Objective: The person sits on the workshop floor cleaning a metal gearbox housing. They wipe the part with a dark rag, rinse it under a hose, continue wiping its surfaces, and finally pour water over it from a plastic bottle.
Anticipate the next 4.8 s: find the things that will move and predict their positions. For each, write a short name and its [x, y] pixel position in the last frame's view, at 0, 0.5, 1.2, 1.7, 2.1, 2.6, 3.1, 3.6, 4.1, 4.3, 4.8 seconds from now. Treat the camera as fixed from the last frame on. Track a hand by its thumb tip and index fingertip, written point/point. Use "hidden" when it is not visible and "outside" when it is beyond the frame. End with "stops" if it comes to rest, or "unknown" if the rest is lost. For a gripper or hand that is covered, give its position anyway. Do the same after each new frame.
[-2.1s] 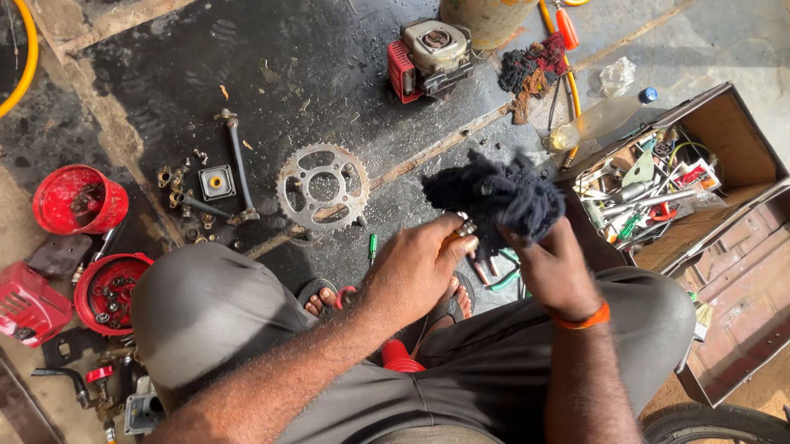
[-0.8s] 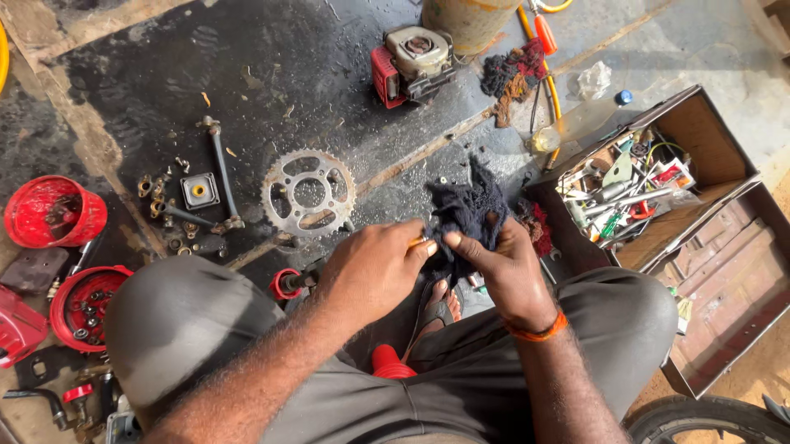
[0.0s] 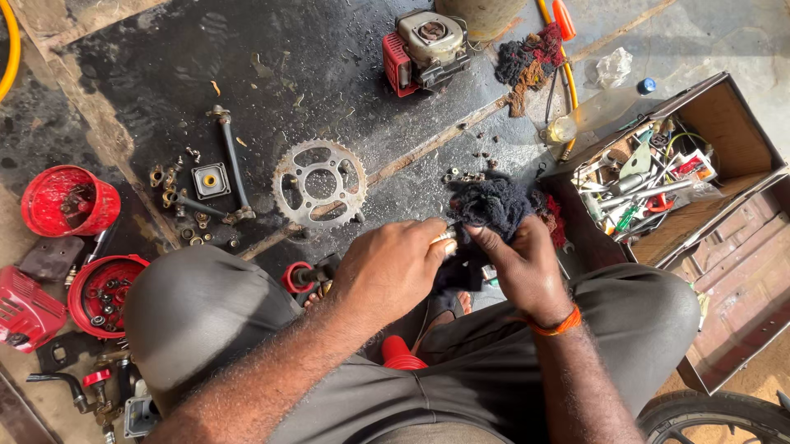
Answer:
dark navy rag: [488, 212] [556, 224] [494, 238] [562, 214] [545, 199] [498, 197] [485, 202] [458, 246] [487, 217] [480, 224] [474, 247]
short orange hose with metal fittings and red-knob valve: [434, 239] [421, 272] [431, 266] [436, 236] [427, 248] [441, 281] [414, 274] [409, 293] [416, 296] [412, 299] [408, 308]
left hand: [448, 245]/[433, 245] [456, 294]/[459, 303] [458, 281]/[443, 279] [457, 239]/[439, 245] [426, 184]/[418, 244] [444, 205]/[437, 271] [435, 197]/[419, 261] [442, 199]/[432, 262] [437, 190]/[425, 262] [436, 198]/[427, 265] [440, 208]/[428, 274]
right hand: [473, 230]/[466, 219] [606, 219]/[548, 187] [487, 278]/[482, 259] [613, 206]/[550, 189] [556, 192]/[552, 174] [479, 207]/[477, 211] [470, 234]/[468, 220] [483, 259]/[481, 231] [501, 228]/[491, 207] [468, 251]/[473, 208] [487, 265]/[479, 228]

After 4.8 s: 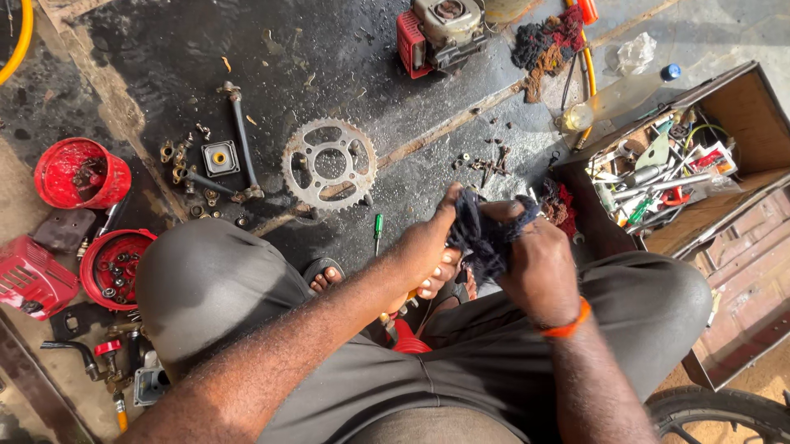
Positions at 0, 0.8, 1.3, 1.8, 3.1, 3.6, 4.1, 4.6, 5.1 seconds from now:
dark navy rag: [484, 231] [486, 223] [573, 197] [435, 241] hidden hidden hidden [662, 175] [576, 202]
short orange hose with metal fittings and red-knob valve: [415, 290] [415, 279] [430, 238] [378, 196] [172, 116] [222, 123] stops
left hand: [450, 190]/[435, 257] [452, 187]/[457, 234] [467, 181]/[474, 203] [323, 96]/[372, 110] [132, 67]/[150, 64] [201, 87]/[200, 83] [175, 85]/[177, 96] [450, 55]/[472, 61] [568, 144]/[578, 103]
right hand: [496, 249]/[490, 212] [476, 235]/[468, 223] [585, 189]/[574, 181] [412, 261]/[404, 254] unknown

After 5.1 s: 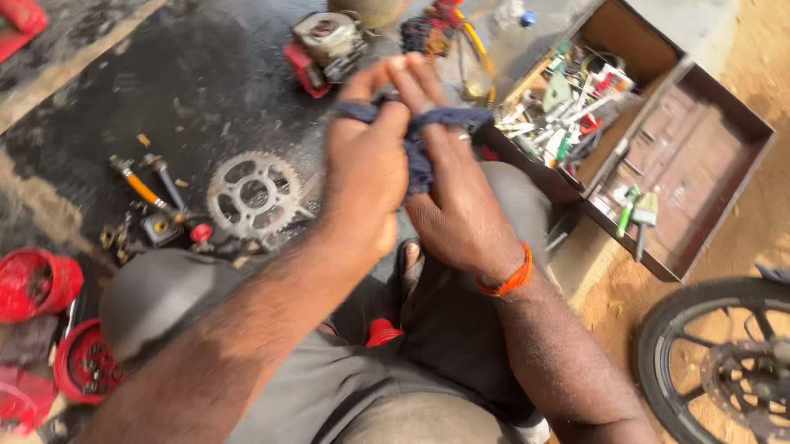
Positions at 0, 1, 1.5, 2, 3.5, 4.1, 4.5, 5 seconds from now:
dark navy rag: [417, 142] [561, 413] [565, 422] [614, 340] [420, 175] [323, 224] [327, 235] [296, 215]
metal gearbox housing: hidden [531, 397] [542, 379] [580, 290] [306, 182] [273, 181] [271, 182] [269, 175]
right hand: [391, 181]/[399, 86] [546, 387]/[569, 395] [556, 390]/[544, 396] [630, 297]/[589, 286] [438, 121]/[400, 149] [332, 235]/[321, 207] [354, 252]/[342, 225] [324, 237]/[302, 199]

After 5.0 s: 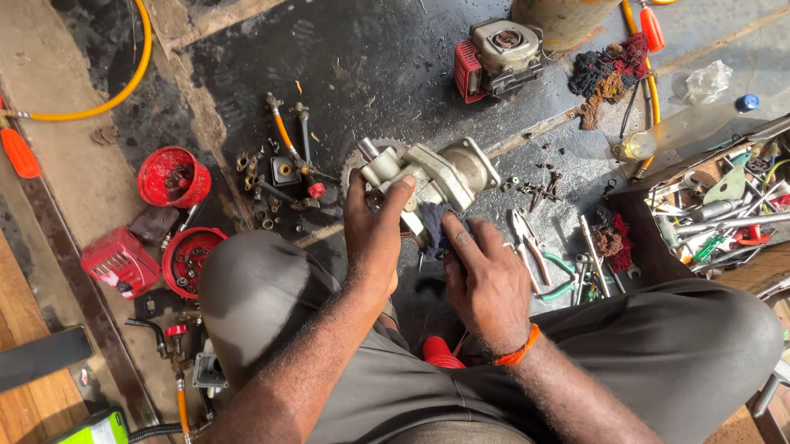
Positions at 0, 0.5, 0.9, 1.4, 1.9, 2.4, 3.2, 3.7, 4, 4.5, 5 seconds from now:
dark navy rag: [434, 229] [565, 204] [466, 263] [516, 348] [504, 343] [498, 293] [577, 245] [507, 330] [484, 318] [598, 281] [528, 298]
metal gearbox housing: [426, 181] [439, 203] [454, 289] [474, 371] [471, 374] [489, 362] [485, 379] [488, 393] [490, 394] [494, 345] [462, 221]
left hand: [405, 181]/[393, 163] [432, 197]/[415, 170] [454, 283]/[453, 236] [479, 345]/[478, 320] [474, 341]/[481, 321] [493, 327]/[490, 307] [487, 363]/[481, 328] [490, 377]/[478, 338] [492, 385]/[485, 340] [489, 324]/[480, 299] [435, 209]/[427, 204]
right hand: [450, 259]/[448, 218] [563, 234]/[570, 204] [491, 294]/[490, 262] [542, 355]/[520, 329] [549, 363]/[511, 329] [534, 322]/[516, 286] [559, 229]/[581, 250] [529, 355]/[509, 324] [513, 343]/[520, 317] [589, 294]/[594, 277] [524, 298]/[526, 282]

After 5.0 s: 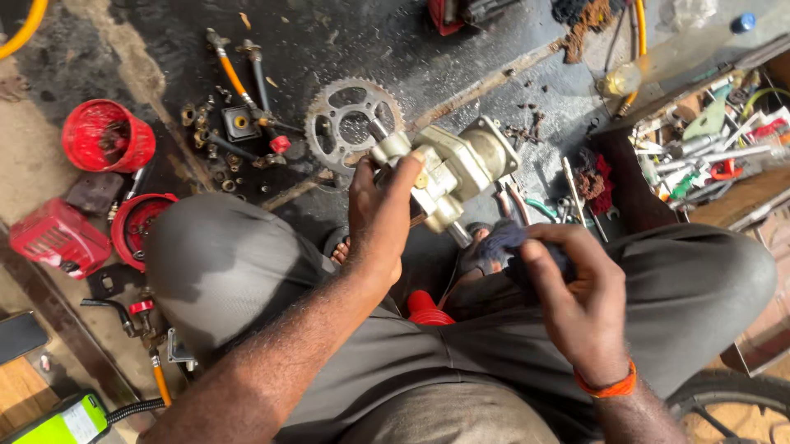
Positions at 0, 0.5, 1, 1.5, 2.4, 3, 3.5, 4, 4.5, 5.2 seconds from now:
dark navy rag: [518, 250] [455, 223] [456, 176] [475, 194] [494, 202] [456, 213] [487, 239] [568, 194] [541, 192] [508, 188]
metal gearbox housing: [444, 170] [444, 136] [435, 125] [438, 133] [439, 145] [438, 153] [447, 155] [435, 176] [509, 217] [491, 282]
left hand: [415, 158]/[405, 153] [394, 123]/[408, 130] [402, 127]/[397, 124] [402, 123]/[400, 123] [403, 133]/[400, 133] [411, 139]/[403, 149] [411, 142]/[413, 149] [383, 143]/[424, 145] [464, 208]/[465, 221] [505, 248]/[507, 255]
right hand: [515, 250]/[516, 233] [451, 281]/[440, 260] [460, 203]/[494, 175] [472, 205]/[474, 189] [472, 216]/[488, 195] [468, 223]/[483, 205] [488, 248]/[504, 231] [588, 180]/[552, 167] [557, 176]/[516, 170] [540, 197]/[516, 182]

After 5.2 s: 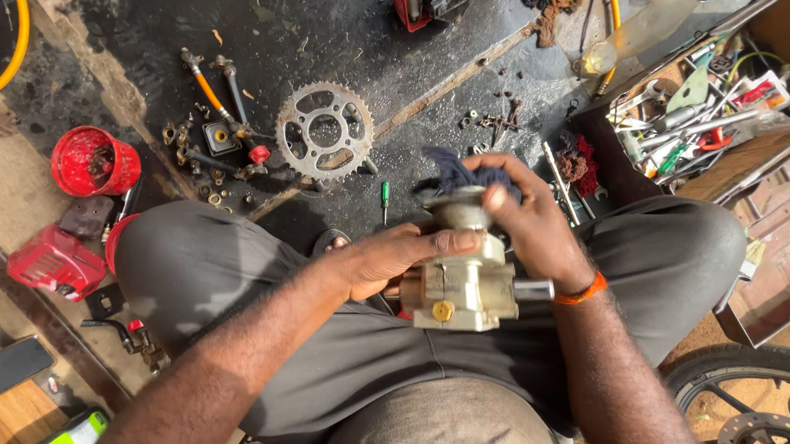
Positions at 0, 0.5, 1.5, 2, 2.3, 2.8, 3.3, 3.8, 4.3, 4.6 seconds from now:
dark navy rag: [469, 176] [494, 191] [493, 170] [483, 175] [448, 149] [434, 169] [467, 131] [453, 176] [445, 164] [439, 162]
metal gearbox housing: [459, 271] [336, 131] [361, 106] [359, 109] [369, 111] [355, 108] [369, 115] [376, 124] [370, 127] [353, 125]
left hand: [463, 235]/[478, 243] [283, 94]/[348, 99] [312, 57]/[384, 84] [317, 68]/[376, 89] [337, 73]/[378, 89] [314, 74]/[367, 86] [340, 85]/[373, 91] [337, 84]/[378, 96] [355, 103]/[369, 101] [325, 97]/[362, 97]
right hand: [498, 182]/[478, 169] [512, 206]/[494, 186] [513, 191]/[534, 173] [515, 176]/[533, 163] [429, 207]/[420, 163] [425, 255]/[408, 186] [457, 220]/[439, 165] [434, 243]/[422, 196] [434, 237]/[421, 185] [416, 257]/[385, 211]

